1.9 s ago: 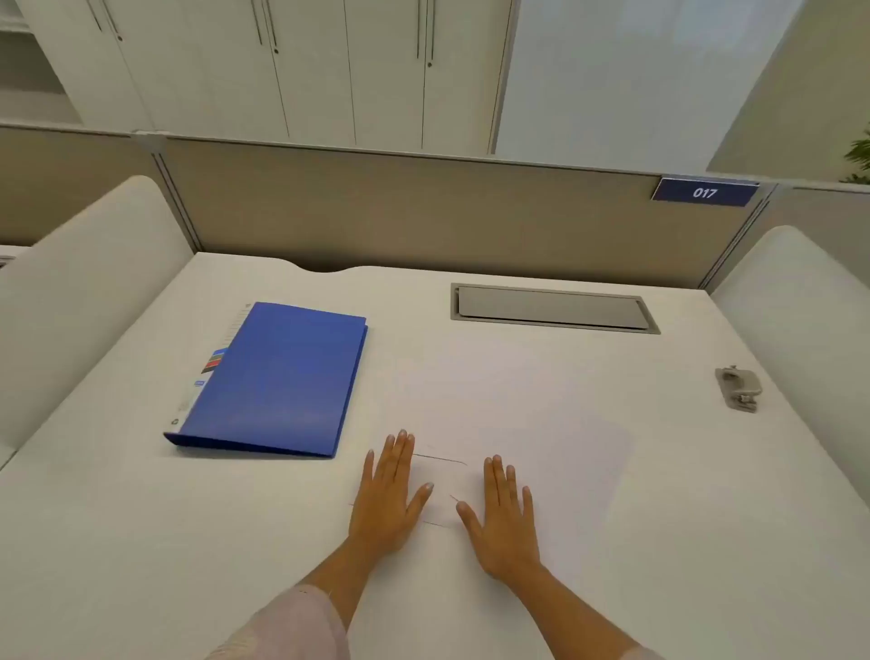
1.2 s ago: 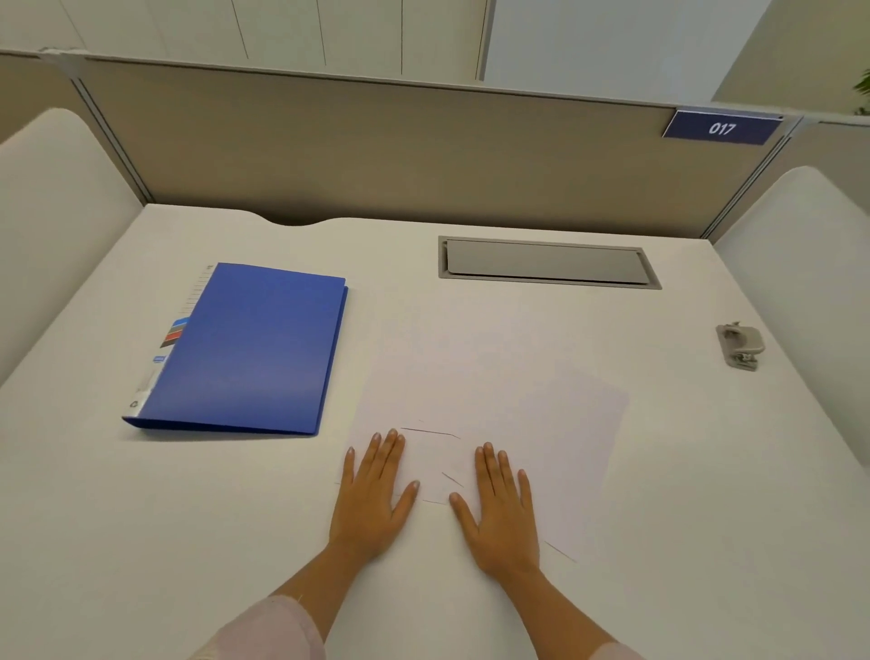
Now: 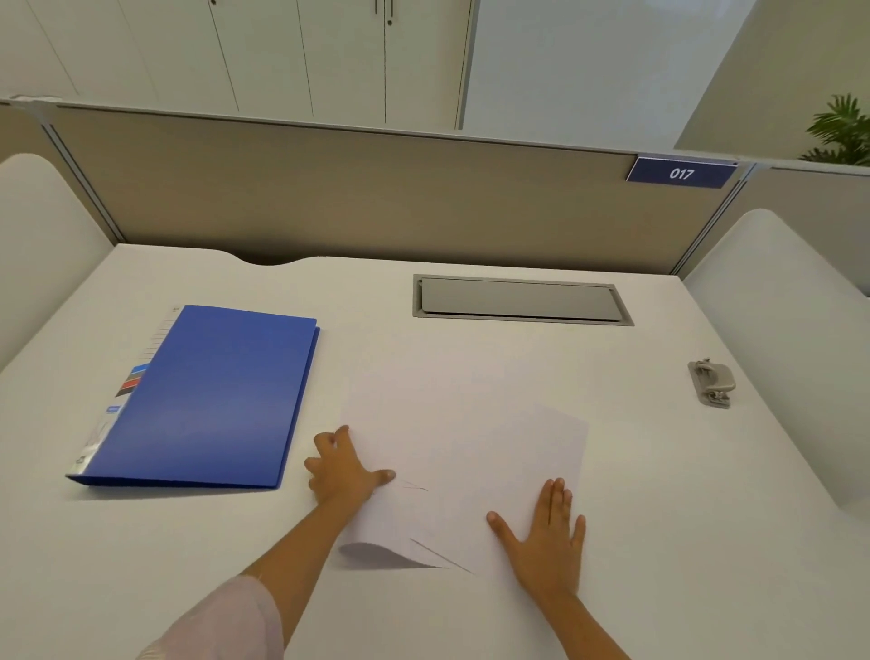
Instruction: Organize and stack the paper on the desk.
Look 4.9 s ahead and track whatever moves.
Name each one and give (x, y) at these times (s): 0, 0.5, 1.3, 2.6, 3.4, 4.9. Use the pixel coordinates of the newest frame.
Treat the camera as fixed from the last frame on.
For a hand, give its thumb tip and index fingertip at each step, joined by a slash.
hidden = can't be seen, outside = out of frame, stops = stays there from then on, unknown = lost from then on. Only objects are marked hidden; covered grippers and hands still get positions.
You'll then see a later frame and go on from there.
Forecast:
white paper sheets: (459, 456) (452, 455) (466, 466) (460, 477) (443, 476) (387, 473)
left hand: (394, 469)/(342, 430) (394, 454)/(348, 436) (287, 325)/(281, 332) (421, 469)/(389, 438) (416, 460)/(396, 449) (337, 468)/(320, 462)
right hand: (496, 511)/(559, 481) (482, 518)/(536, 473) (474, 520)/(527, 470) (477, 520)/(533, 468) (460, 510)/(500, 460) (579, 450)/(578, 447)

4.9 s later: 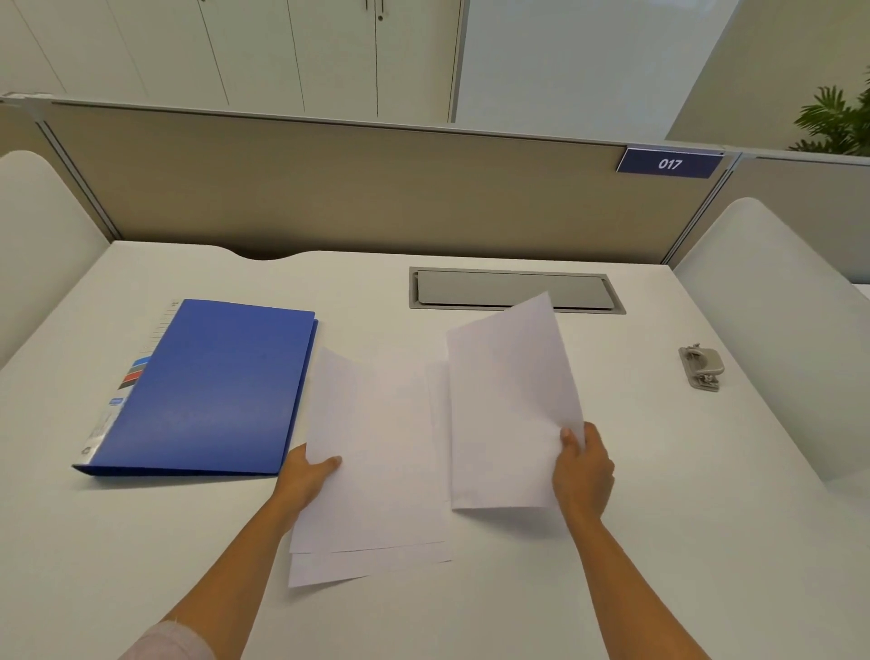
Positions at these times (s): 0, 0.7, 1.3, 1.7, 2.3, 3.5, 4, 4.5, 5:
white paper sheets: (387, 456) (409, 451) (430, 439) (429, 439) (438, 438) (435, 391) (450, 350) (459, 376) (460, 378)
left hand: (338, 455)/(321, 449) (378, 446)/(345, 425) (398, 437)/(362, 417) (409, 443)/(362, 429) (420, 459)/(381, 431) (407, 395)/(368, 383) (415, 357)/(394, 350) (427, 344)/(419, 331) (425, 319)/(416, 309)
right hand: (573, 431)/(573, 429) (454, 465)/(469, 438) (447, 477)/(494, 431) (448, 479)/(497, 428) (447, 488)/(505, 433) (489, 421)/(489, 411) (484, 400)/(484, 393) (491, 370)/(496, 369) (509, 337)/(510, 331)

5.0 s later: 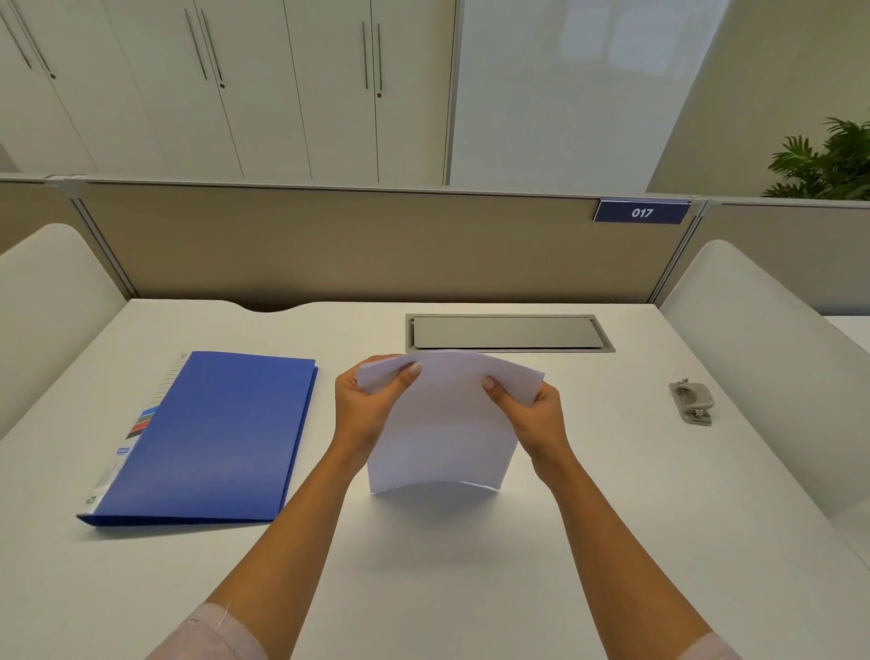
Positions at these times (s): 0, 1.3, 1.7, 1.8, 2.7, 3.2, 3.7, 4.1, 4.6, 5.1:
white paper sheets: (446, 416) (447, 417) (447, 419) (445, 411) (441, 417) (444, 420) (444, 420) (446, 420) (437, 430) (431, 486)
left hand: (411, 361)/(403, 353) (411, 392)/(396, 381) (413, 384)/(401, 372) (411, 378)/(401, 367) (409, 402)/(394, 393) (412, 411)/(396, 393) (412, 419)/(395, 399) (413, 434)/(397, 416) (413, 438)/(388, 434) (411, 480)/(385, 474)
right hand: (489, 376)/(491, 371) (468, 411)/(477, 397) (471, 403)/(481, 388) (472, 394)/(481, 381) (465, 415)/(472, 406) (463, 420)/(472, 407) (462, 425)/(473, 409) (464, 437)/(474, 420) (470, 446)/(479, 435) (471, 502)/(489, 469)

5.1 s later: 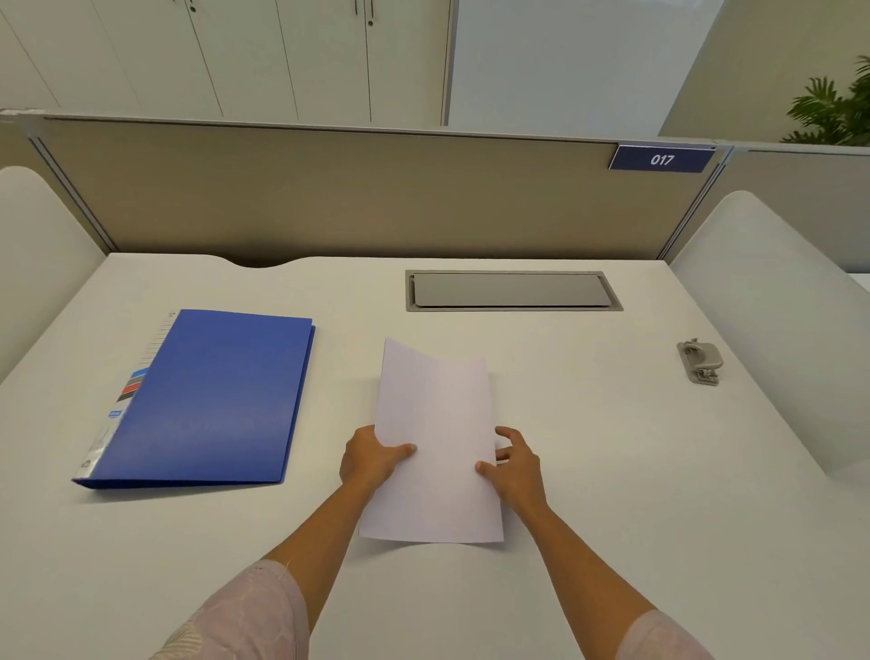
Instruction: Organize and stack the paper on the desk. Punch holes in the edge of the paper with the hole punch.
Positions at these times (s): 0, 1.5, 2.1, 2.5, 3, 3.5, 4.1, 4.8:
grey metal hole punch: (700, 361) (700, 361) (700, 361) (700, 361) (703, 354) (697, 355) (634, 378) (538, 442)
left hand: (416, 442)/(389, 436) (393, 454)/(364, 422) (499, 419)/(484, 380) (574, 406)/(566, 365) (585, 401)/(576, 364) (578, 393)/(573, 357) (558, 396)/(555, 359) (464, 457)/(457, 415)
right hand: (477, 463)/(495, 430) (475, 465)/(485, 432) (547, 437)/(562, 407) (626, 401)/(642, 375) (688, 372)/(703, 350) (692, 357)/(697, 350) (635, 380)/(638, 372) (535, 443)/(536, 430)

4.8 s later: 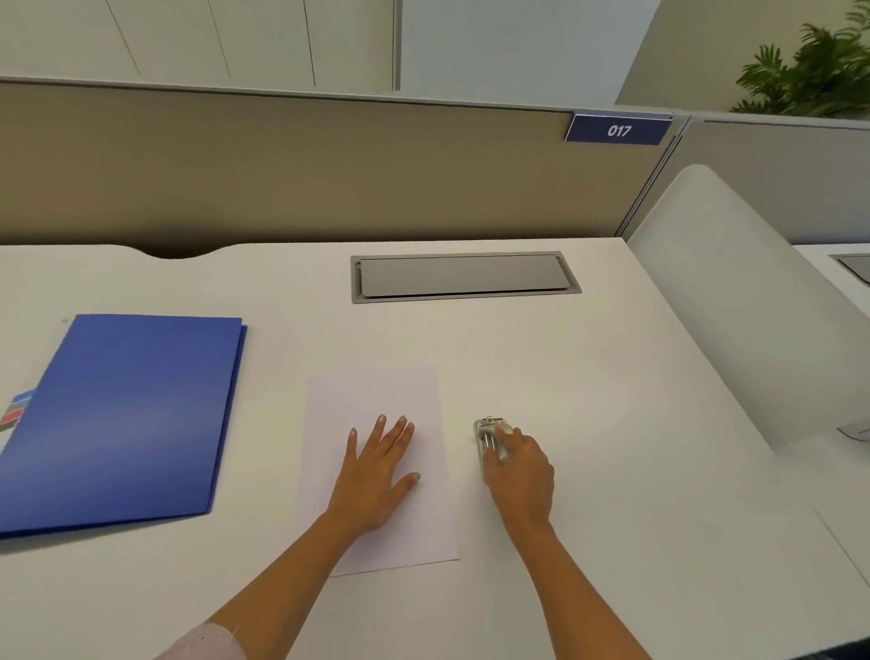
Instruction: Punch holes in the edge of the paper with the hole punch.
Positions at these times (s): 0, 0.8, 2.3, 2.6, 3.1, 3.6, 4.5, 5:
white paper sheets: (377, 460) (377, 460) (387, 463) (378, 472) (368, 481) (375, 479) (387, 477) (394, 479)
grey metal hole punch: (495, 444) (472, 465) stops
left hand: (416, 466)/(408, 419) (361, 455)/(311, 434) (342, 432)/(327, 439) (333, 440)/(324, 436) (320, 453)/(312, 453) (329, 452)/(321, 456) (342, 452)/(334, 456) (348, 456)/(343, 461)
right hand: (492, 445)/(493, 430) (482, 445)/(488, 433) (478, 446)/(486, 457) (476, 447)/(484, 457) (465, 446)/(475, 455) stops

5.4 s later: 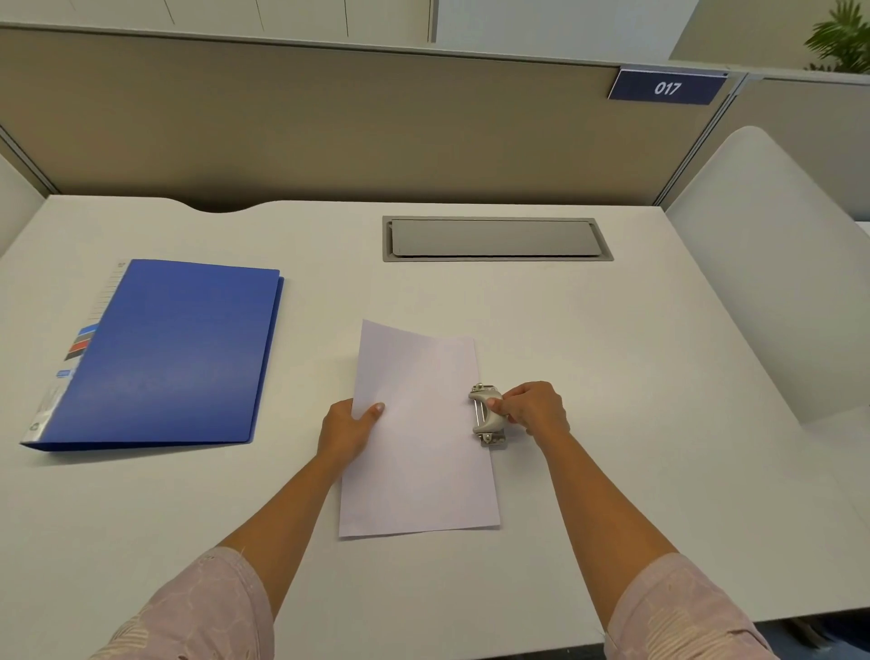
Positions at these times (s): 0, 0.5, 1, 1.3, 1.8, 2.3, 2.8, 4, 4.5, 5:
white paper sheets: (419, 429) (419, 429) (419, 429) (418, 428) (417, 428) (417, 429) (420, 432) (380, 415) (374, 414) (373, 398)
left hand: (380, 402)/(373, 409) (380, 403)/(372, 409) (379, 402)/(372, 411) (379, 403)/(372, 410) (380, 402)/(372, 411) (379, 403)/(370, 412) (379, 406)/(371, 412) (338, 388)/(328, 392) (332, 388)/(320, 392) (330, 371)/(316, 374)
right hand: (485, 401)/(503, 405) (482, 407)/(509, 410) (489, 407)/(530, 400) (489, 407)/(535, 400) (489, 406)/(528, 391) (487, 401)/(507, 399) (486, 405)/(503, 404) stops

